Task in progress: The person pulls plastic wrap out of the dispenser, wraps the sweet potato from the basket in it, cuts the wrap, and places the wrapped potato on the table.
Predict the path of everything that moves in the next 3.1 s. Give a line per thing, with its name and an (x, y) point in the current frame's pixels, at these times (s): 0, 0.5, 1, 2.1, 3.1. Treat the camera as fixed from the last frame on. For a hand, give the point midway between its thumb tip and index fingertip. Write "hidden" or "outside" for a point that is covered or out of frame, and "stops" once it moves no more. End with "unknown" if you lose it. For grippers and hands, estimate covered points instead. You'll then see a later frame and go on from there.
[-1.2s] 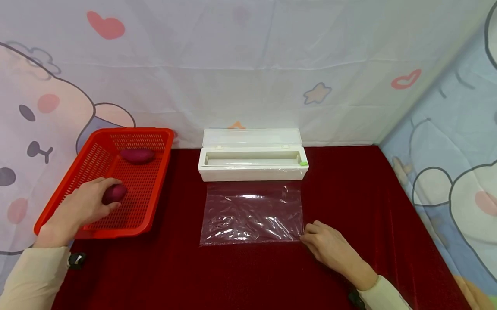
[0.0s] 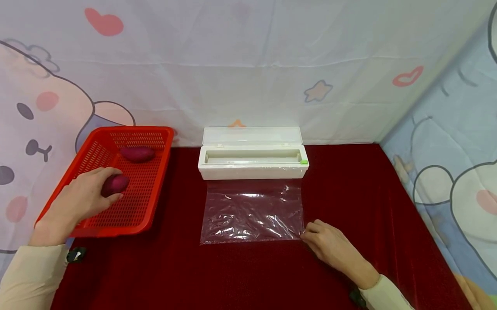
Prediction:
purple sweet potato: (113, 184) (116, 185) (123, 184) (156, 176) (178, 171)
left hand: (129, 184) (132, 184) (139, 182) (167, 175) (188, 170)

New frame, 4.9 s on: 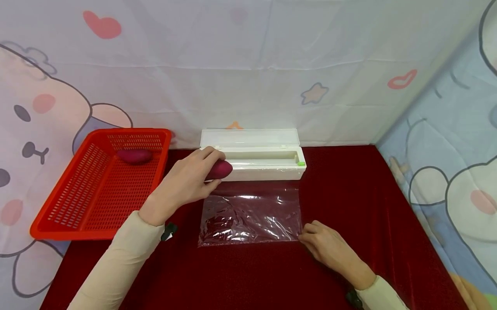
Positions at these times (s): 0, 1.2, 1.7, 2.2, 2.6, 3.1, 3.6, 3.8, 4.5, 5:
purple sweet potato: (217, 171) (238, 175) (245, 179) (249, 183) (251, 186) (252, 192) (252, 197) stops
left hand: (221, 169) (242, 173) (248, 177) (253, 182) (254, 184) (255, 190) (255, 196) stops

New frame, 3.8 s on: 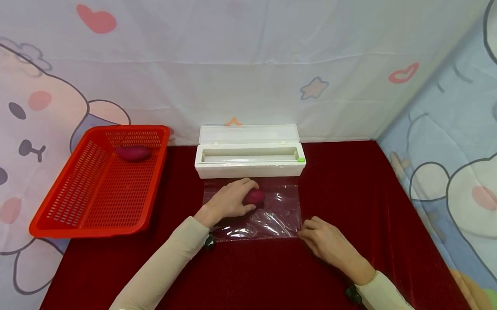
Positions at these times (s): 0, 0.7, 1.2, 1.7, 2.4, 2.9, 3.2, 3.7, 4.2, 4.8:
left hand: (254, 195) (255, 195) (255, 193) (246, 193) (232, 201) (223, 215) (220, 223) (214, 232) (208, 234) (203, 234)

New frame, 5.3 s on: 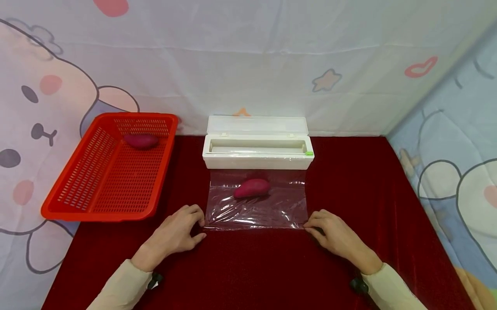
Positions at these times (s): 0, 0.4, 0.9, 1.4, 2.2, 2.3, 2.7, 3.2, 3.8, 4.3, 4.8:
clear plastic wrap sheet: (256, 201) (257, 201) (257, 200) (257, 198) (257, 191) (257, 191) (257, 188) (258, 186) stops
left hand: (204, 226) (205, 226) (205, 223) (203, 218) (202, 205) (202, 204) (205, 196) (206, 186) (206, 179) (209, 173) (210, 169)
right hand: (300, 225) (300, 225) (300, 226) (301, 221) (304, 209) (304, 207) (304, 199) (303, 192) (302, 182) (300, 176) (298, 172)

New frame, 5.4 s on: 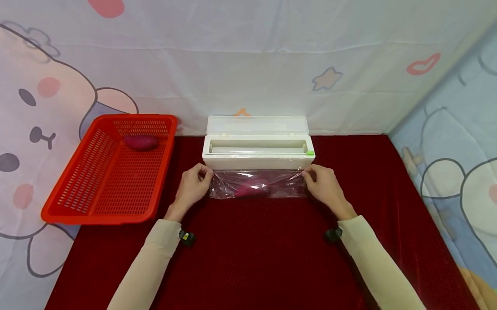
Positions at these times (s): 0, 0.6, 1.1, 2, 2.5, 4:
left hand: (211, 172) (212, 175) (212, 175) (209, 173) (221, 167) (292, 152)
right hand: (297, 173) (296, 177) (295, 177) (302, 173) (308, 164) (306, 153)

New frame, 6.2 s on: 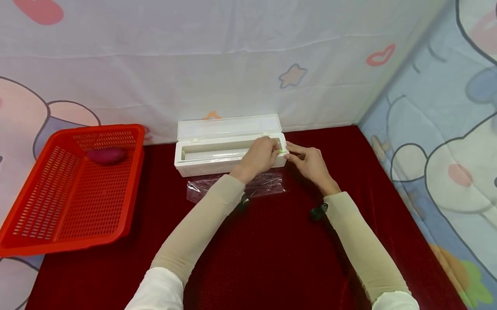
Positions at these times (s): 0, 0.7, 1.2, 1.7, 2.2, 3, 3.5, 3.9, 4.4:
green slide cutter: (280, 152) (271, 152) (268, 153) stops
left hand: (275, 151) (266, 151) (262, 152) stops

